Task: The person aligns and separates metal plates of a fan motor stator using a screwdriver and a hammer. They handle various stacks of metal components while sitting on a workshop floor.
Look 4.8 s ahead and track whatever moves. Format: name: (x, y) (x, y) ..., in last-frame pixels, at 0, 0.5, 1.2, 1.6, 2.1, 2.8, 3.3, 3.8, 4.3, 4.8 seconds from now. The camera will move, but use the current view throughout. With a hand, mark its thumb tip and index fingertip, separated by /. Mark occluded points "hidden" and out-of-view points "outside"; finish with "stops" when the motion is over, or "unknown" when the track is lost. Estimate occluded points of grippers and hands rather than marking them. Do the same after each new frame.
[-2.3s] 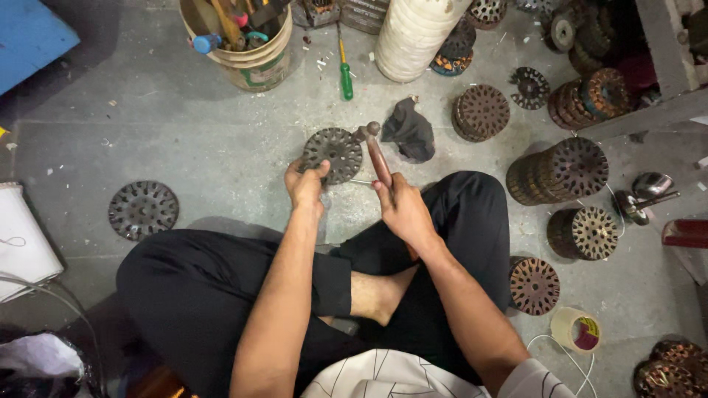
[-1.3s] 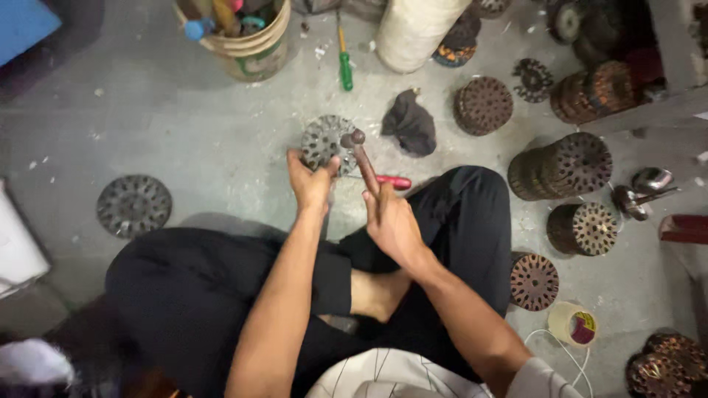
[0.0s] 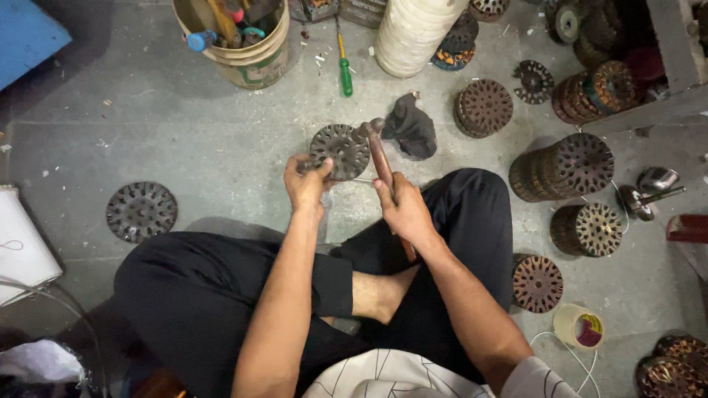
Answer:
wooden-handled ball-peen hammer: (383, 167) (378, 171) (370, 179) (366, 174) (389, 124) (397, 120) (397, 120) (375, 126) (388, 146) (372, 183)
grey slotted stator core: (340, 153) (332, 147) (332, 148) (328, 149) (332, 132) (351, 156) (360, 156) (318, 154) stops
left hand: (329, 161)/(314, 159) (324, 165)/(308, 156) (325, 168)/(306, 163) (324, 167)/(303, 159) (324, 153)/(308, 134) (337, 146)/(345, 126) (354, 155)/(351, 120) (318, 139)/(295, 138) (320, 143)/(292, 144) (323, 142)/(293, 143)
right hand: (376, 182)/(385, 190) (376, 187)/(383, 187) (370, 197)/(384, 194) (370, 195)/(383, 190) (389, 140)/(400, 127) (345, 191)/(357, 109) (351, 189)/(361, 110) (378, 151)/(394, 130) (386, 165)/(391, 168) (373, 203)/(384, 206)

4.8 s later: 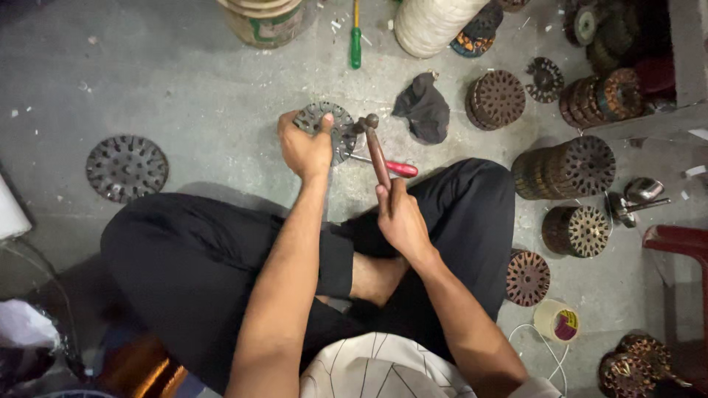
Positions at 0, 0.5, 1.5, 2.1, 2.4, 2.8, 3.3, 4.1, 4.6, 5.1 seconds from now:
wooden-handled ball-peen hammer: (379, 166) (381, 164) (413, 147) (394, 159) (389, 162) (401, 151) (429, 144) (398, 153) (394, 155) (385, 161)
grey slotted stator core: (327, 133) (324, 132) (349, 141) (336, 136) (335, 137) (333, 140) (330, 137) (342, 148) stops
left hand: (330, 117)/(298, 115) (326, 119)/(297, 118) (340, 109)/(337, 111) (327, 109)/(306, 115) (329, 110)/(308, 116) (326, 112)/(306, 118) (313, 103)/(322, 111) (344, 119)/(325, 122) (338, 117)/(317, 118) (337, 119)/(316, 124)
right hand: (380, 186)/(390, 191) (384, 187)/(392, 189) (400, 169)/(405, 173) (394, 183)/(406, 185) (391, 184)/(402, 185) (396, 180)/(407, 172) (412, 167)/(413, 180) (398, 178)/(405, 167) (397, 182)/(406, 175) (390, 187)/(401, 183)

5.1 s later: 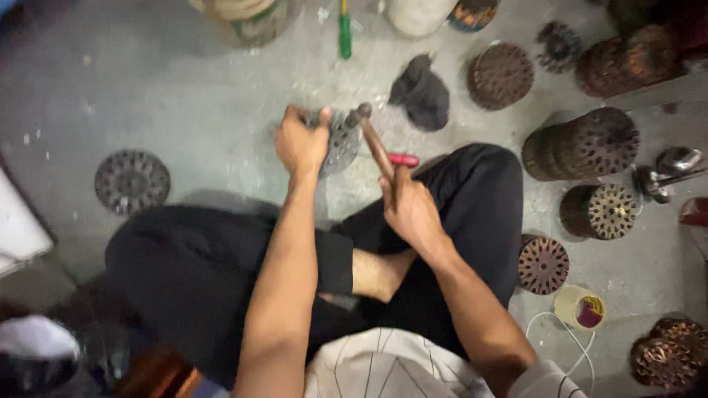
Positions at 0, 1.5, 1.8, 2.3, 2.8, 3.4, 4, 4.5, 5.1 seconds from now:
wooden-handled ball-peen hammer: (378, 153) (390, 145) (386, 146) (376, 150) (410, 140) (402, 129) (410, 134) (418, 131) (396, 134)
grey slotted stator core: (331, 139) (330, 135) (329, 138) (328, 139) (332, 137) (355, 151) (359, 157) (337, 138) (330, 137)
left hand: (328, 111)/(308, 117) (323, 105)/(302, 111) (325, 108)/(301, 112) (322, 106)/(300, 113) (323, 105)/(311, 112) (342, 113)/(343, 121) (353, 113)/(351, 122) (319, 112)/(350, 115) (311, 110)/(326, 100)
right hand: (384, 180)/(397, 175) (393, 174)/(401, 159) (389, 176)/(399, 164) (383, 177)/(394, 170) (396, 164)/(402, 168) (359, 178)/(386, 159) (378, 162)/(401, 153) (396, 161)/(404, 155) (387, 162)/(393, 154)

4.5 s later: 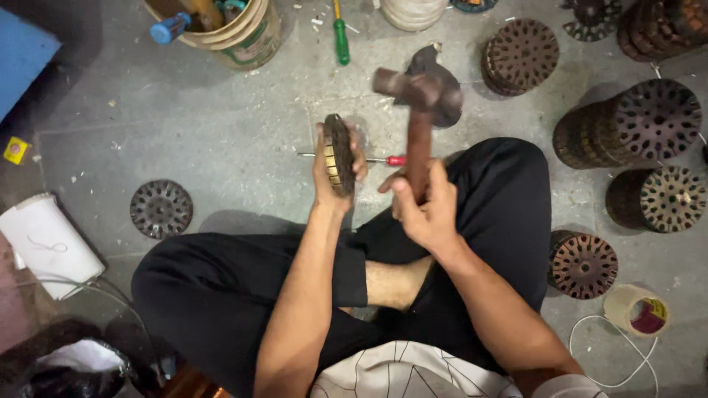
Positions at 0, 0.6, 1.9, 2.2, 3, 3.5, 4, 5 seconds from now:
wooden-handled ball-peen hammer: (418, 144) (398, 145) (389, 111) stops
grey slotted stator core: (338, 155) (326, 158) (602, 262) (585, 262) (592, 271) stops
rusty brown stator plate stack: (523, 53) (523, 53) (523, 53) (523, 53) (523, 51) (371, 111) (330, 123) (337, 113)
dark grey rag: (438, 88) (438, 88) (438, 88) (438, 88) (438, 88) (438, 88) (404, 96) (460, 117)
left hand: (318, 131)/(350, 129) (302, 134)/(321, 120) (301, 117)/(306, 112) (302, 121)/(308, 122) (321, 117)/(320, 107) (311, 119)/(353, 85) (285, 115)/(319, 86) (300, 116)/(333, 70)
right hand: (395, 179)/(405, 170) (390, 177)/(397, 167) (578, 284)/(625, 227) (557, 284)/(593, 234) (494, 66)/(586, 5) (406, 111)/(440, 40) (392, 98)/(403, 86) (339, 162)/(352, 73)

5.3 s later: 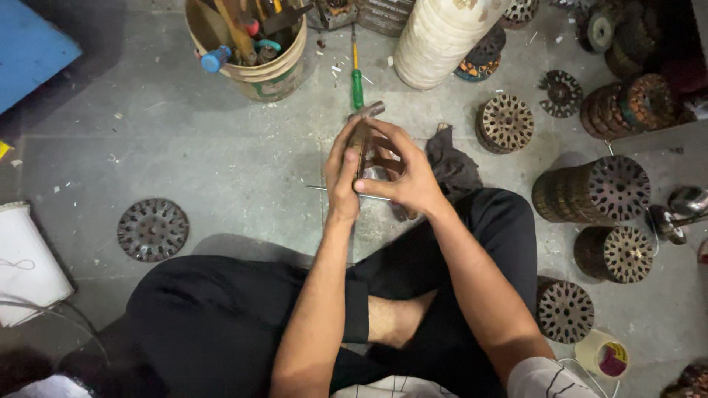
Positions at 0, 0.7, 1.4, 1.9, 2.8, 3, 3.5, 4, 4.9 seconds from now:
rusty brown stator plate stack: (361, 153) (353, 154) (365, 153) (359, 155) (354, 160) (305, 149) (288, 147) (284, 153) (272, 167)
red-handled screwdriver: (371, 197) (371, 197) (371, 197) (371, 197) (371, 197) (371, 197) (404, 205) (365, 244) (330, 252)
left hand: (349, 151)/(355, 119) (341, 148)/(337, 122) (335, 146)/(334, 123) (356, 164)/(340, 114) (307, 147)/(336, 119) (249, 154)/(285, 119) (221, 156)/(262, 115) (270, 147)/(259, 103) (292, 173)/(258, 112)
right hand: (358, 189)/(369, 121) (371, 170)/(366, 142) (399, 145)/(395, 130) (376, 162)/(381, 149) (384, 173)/(393, 147) (400, 187)/(399, 170) (408, 206)/(409, 195) (399, 259)/(395, 235) (384, 252)/(357, 249)

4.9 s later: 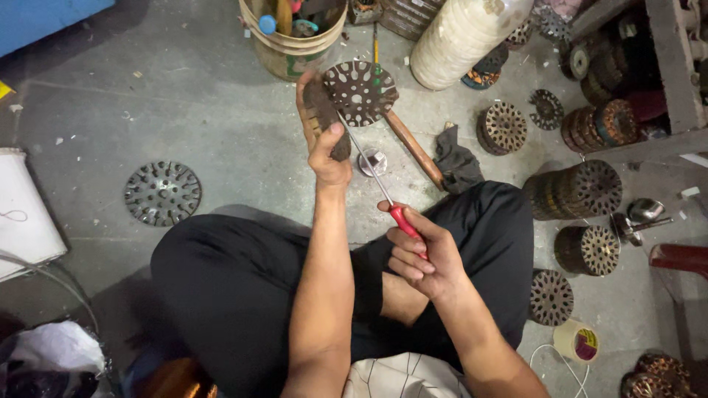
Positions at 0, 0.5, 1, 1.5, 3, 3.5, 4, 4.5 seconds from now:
rusty brown stator plate stack: (330, 115) (323, 120) (322, 114) (328, 117) (344, 131) (340, 132) (321, 130) (307, 128)
red-handled screwdriver: (383, 191) (378, 196) (369, 184) (387, 187) (373, 186) (420, 177) (412, 181) (397, 200)
left hand: (336, 130)/(305, 74) (303, 121)/(295, 83) (318, 121)/(312, 93) (321, 122)/(304, 82) (277, 119)/(334, 88) (282, 125)/(335, 94) (268, 127)/(320, 103) (256, 123)/(299, 91)
right hand: (410, 212)/(384, 209) (401, 215)/(375, 214) (384, 216)/(367, 210) (406, 210)/(383, 207) (386, 223)/(386, 205) (421, 214)/(414, 208) (418, 219)/(416, 194) (415, 242)/(413, 228)

